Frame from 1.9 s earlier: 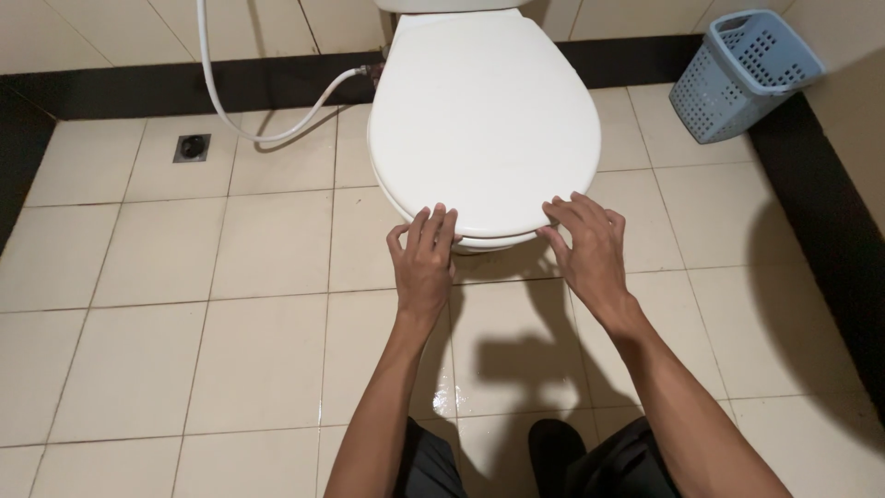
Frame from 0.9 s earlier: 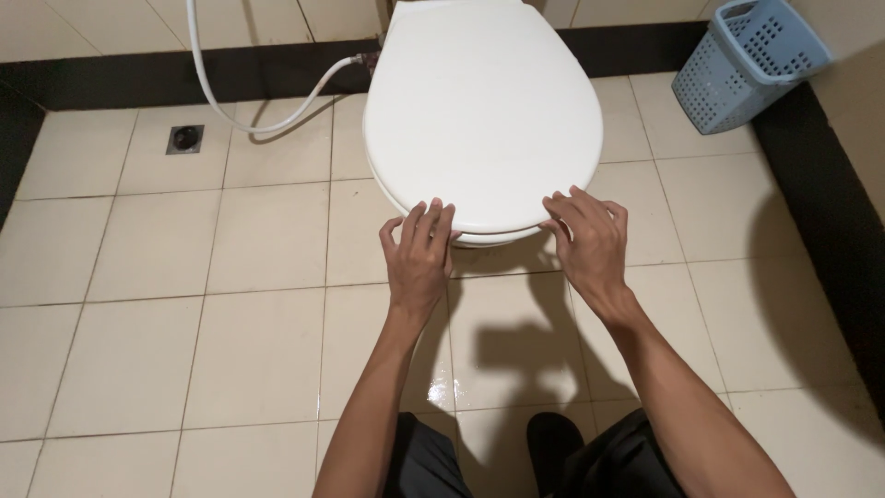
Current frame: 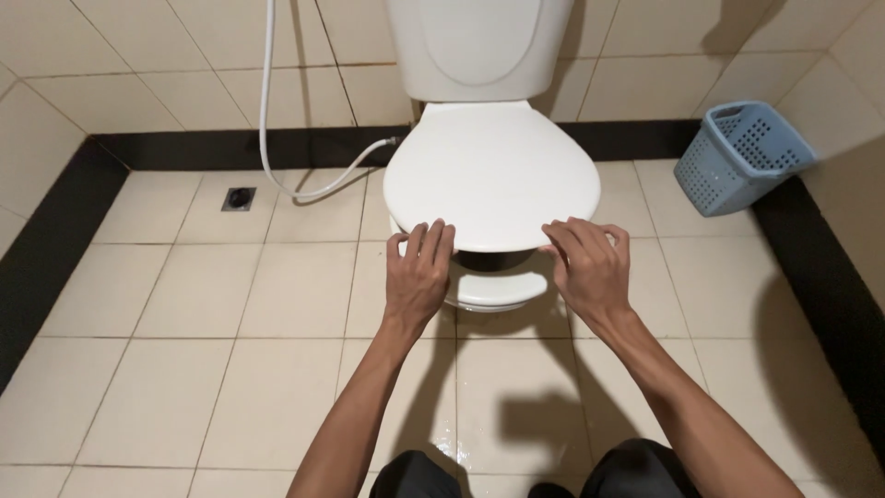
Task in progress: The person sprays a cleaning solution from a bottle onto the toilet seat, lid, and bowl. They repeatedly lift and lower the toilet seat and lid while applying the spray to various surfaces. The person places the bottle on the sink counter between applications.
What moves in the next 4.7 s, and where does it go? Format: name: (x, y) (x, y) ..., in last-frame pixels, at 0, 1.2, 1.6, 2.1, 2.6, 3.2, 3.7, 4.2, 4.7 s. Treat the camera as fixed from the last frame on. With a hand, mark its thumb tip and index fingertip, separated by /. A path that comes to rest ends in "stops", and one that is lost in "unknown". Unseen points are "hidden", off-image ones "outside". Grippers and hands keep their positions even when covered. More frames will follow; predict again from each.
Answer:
white toilet lid: (491, 176) (481, 145) (481, 111) (487, 74) (487, 76) (487, 59) (471, 80) stops
left hand: (441, 249)/(446, 225) (424, 179)/(432, 143) (427, 83)/(441, 68) outside outside outside outside outside unknown
right hand: (548, 247)/(548, 230) (541, 159)/(539, 145) (546, 56)/(554, 45) outside outside outside outside outside unknown

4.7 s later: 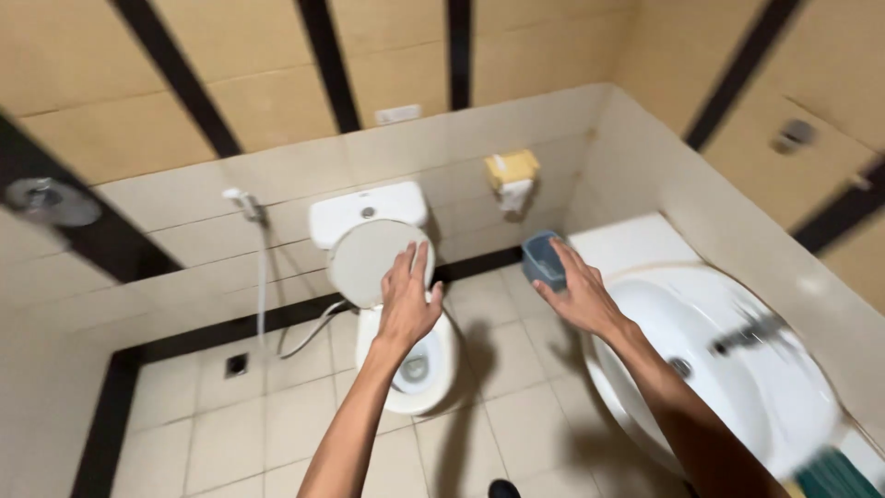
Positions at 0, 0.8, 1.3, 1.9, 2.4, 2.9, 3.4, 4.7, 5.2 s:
clear spray bottle with white nozzle: hidden outside outside outside outside (859, 393) (642, 355) (399, 268) (393, 265)
left hand: (438, 289)/(421, 243) (737, 449)/(751, 392) outside outside outside outside/(867, 396) (680, 407)/(636, 337) (424, 285)/(395, 275) (410, 276)/(383, 264)
right hand: (536, 284)/(555, 238) outside outside outside outside outside (639, 351)/(633, 319) (375, 248)/(379, 243) (369, 243)/(377, 249)

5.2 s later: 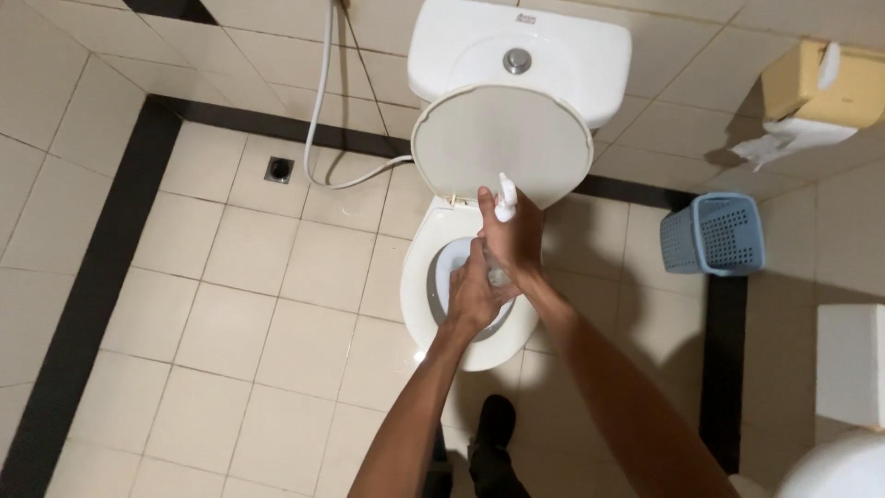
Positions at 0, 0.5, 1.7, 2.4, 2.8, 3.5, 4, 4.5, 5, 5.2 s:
clear spray bottle with white nozzle: (501, 238) (531, 258) (466, 257) (527, 288) (511, 292) (459, 282) (450, 281) (439, 275) (463, 274) (472, 275)
left hand: (519, 285)/(485, 232) (536, 315)/(514, 249) (479, 309)/(452, 246) (532, 344)/(512, 289) (529, 351)/(502, 301) (455, 341)/(447, 286) (444, 230)/(459, 216) (459, 229)/(440, 235) (480, 235)/(462, 228) (494, 233)/(475, 240)
right hand: (481, 192)/(489, 205) (523, 206)/(536, 206) (447, 210)/(457, 222) (521, 237)/(527, 238) (496, 244)/(510, 240) (445, 278)/(460, 263) (429, 298)/(450, 255) (429, 286)/(435, 254) (466, 269)/(451, 262) (477, 265)/(457, 263)

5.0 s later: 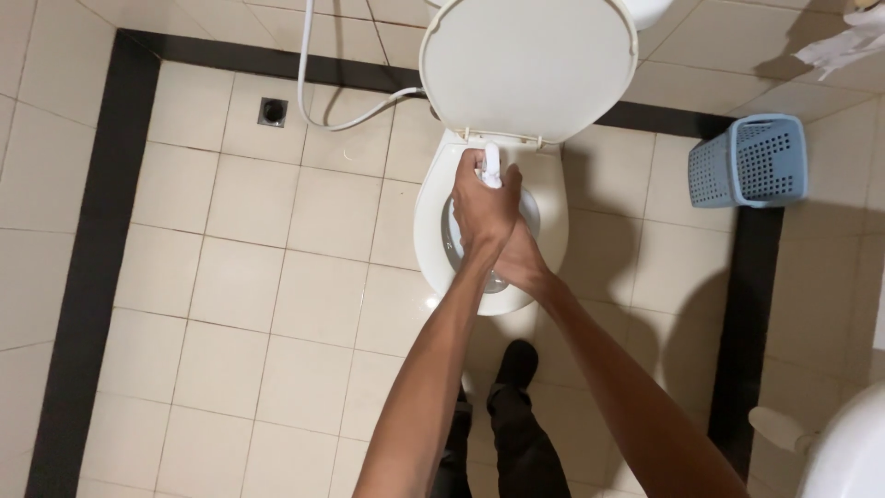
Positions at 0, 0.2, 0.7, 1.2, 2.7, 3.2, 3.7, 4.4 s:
clear spray bottle with white nozzle: (492, 216) (503, 217) (543, 216) (566, 224) (552, 234) (531, 235) (520, 231) (492, 230)
left hand: (515, 169)/(492, 163) (531, 166)/(508, 176) (577, 168)/(552, 167) (607, 177)/(577, 181) (582, 187)/(554, 183) (557, 186)/(535, 204) (542, 183)/(520, 195) (503, 181)/(490, 190)
right hand: (493, 212)/(474, 205) (505, 206)/(482, 205) (545, 212)/(523, 204) (570, 218)/(547, 208) (552, 234)/(536, 221) (535, 229)/(517, 225) (523, 226)/(505, 218) (495, 226)/(477, 215)

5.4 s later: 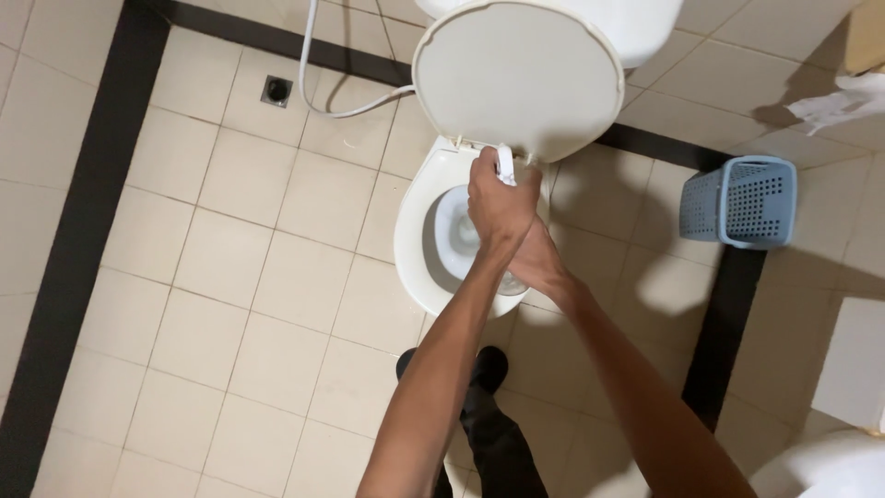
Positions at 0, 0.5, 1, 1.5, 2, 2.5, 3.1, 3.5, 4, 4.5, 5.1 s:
clear spray bottle with white nozzle: (509, 217) (526, 229) (476, 270) (434, 285) (481, 298) (526, 307) (532, 317) (499, 313) (449, 328) (451, 349) (475, 367)
left hand: (536, 168)/(512, 163) (559, 187)/(528, 172) (497, 233)/(479, 222) (453, 241)/(441, 239) (505, 259)/(487, 246) (552, 267)/(527, 252) (556, 278)/(536, 272) (520, 270)/(497, 262) (462, 285)/(444, 280) (460, 304)/(446, 302) (480, 324)/(459, 320)
right hand: (494, 236)/(491, 209) (505, 248)/(505, 216) (462, 279)/(461, 254) (407, 301)/(422, 272) (456, 307)/(468, 283) (510, 323)/(510, 295) (524, 322)/(517, 300) (493, 311)/(481, 290) (424, 350)/(430, 315) (432, 372)/(433, 327) (460, 377)/(455, 353)

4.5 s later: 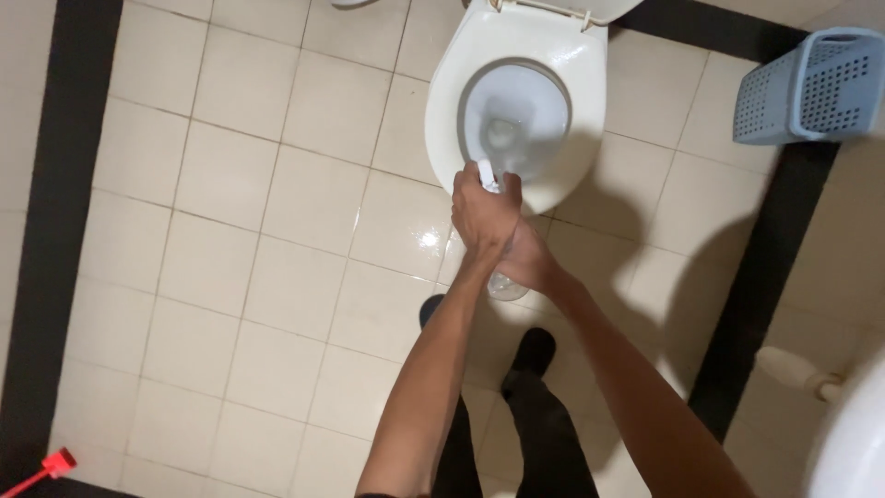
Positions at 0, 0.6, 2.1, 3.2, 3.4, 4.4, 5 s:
clear spray bottle with white nozzle: (498, 230) (521, 252) (510, 303) (528, 302) (529, 303) (556, 274) (558, 266)
left hand: (511, 175)/(493, 179) (529, 201)/(504, 202) (532, 258)/(520, 259) (558, 263)/(535, 245) (561, 265)/(537, 253) (594, 228)/(562, 210) (583, 205)/(554, 208)
right hand: (477, 257)/(476, 215) (504, 264)/(497, 243) (489, 317)/(494, 293) (498, 318)/(508, 281) (503, 317)/(515, 280) (525, 292)/(533, 252) (527, 289)/(527, 251)

